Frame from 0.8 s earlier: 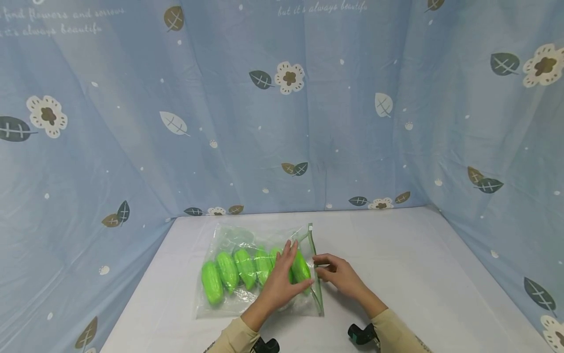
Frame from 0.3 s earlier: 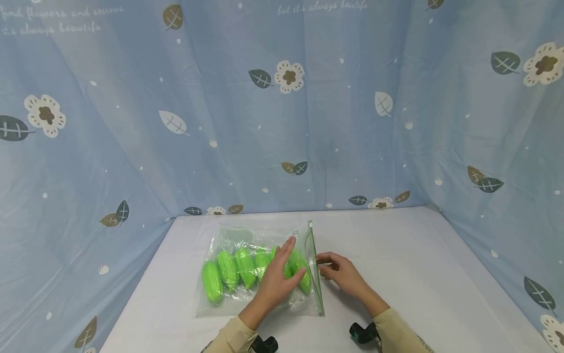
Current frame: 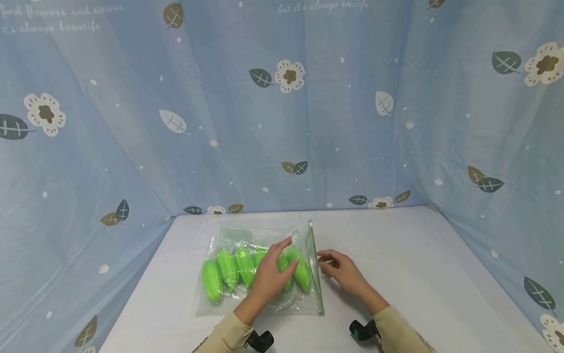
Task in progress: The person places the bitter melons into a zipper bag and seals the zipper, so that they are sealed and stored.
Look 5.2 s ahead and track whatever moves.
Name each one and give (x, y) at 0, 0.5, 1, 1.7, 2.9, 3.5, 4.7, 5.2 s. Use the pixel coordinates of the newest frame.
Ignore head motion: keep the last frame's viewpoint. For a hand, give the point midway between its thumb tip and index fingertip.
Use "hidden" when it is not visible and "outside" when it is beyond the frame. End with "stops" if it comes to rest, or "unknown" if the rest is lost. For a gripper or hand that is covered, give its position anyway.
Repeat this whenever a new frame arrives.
left hand: (292, 251) (289, 247) (287, 232) (299, 222) (306, 225) (304, 224) stops
right hand: (316, 261) (318, 251) (317, 235) (307, 227) (307, 229) (306, 240) (305, 253) (307, 268)

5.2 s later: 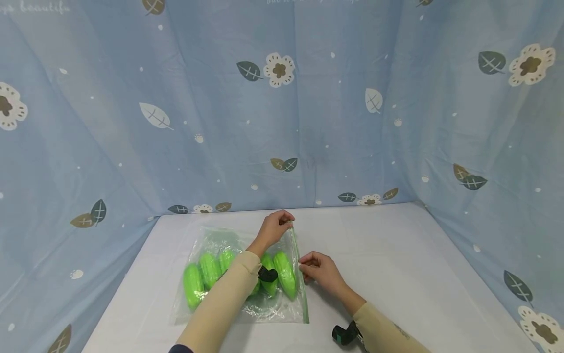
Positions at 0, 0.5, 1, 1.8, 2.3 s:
right hand: (296, 268) (298, 280) (301, 295) (305, 308) (308, 312)

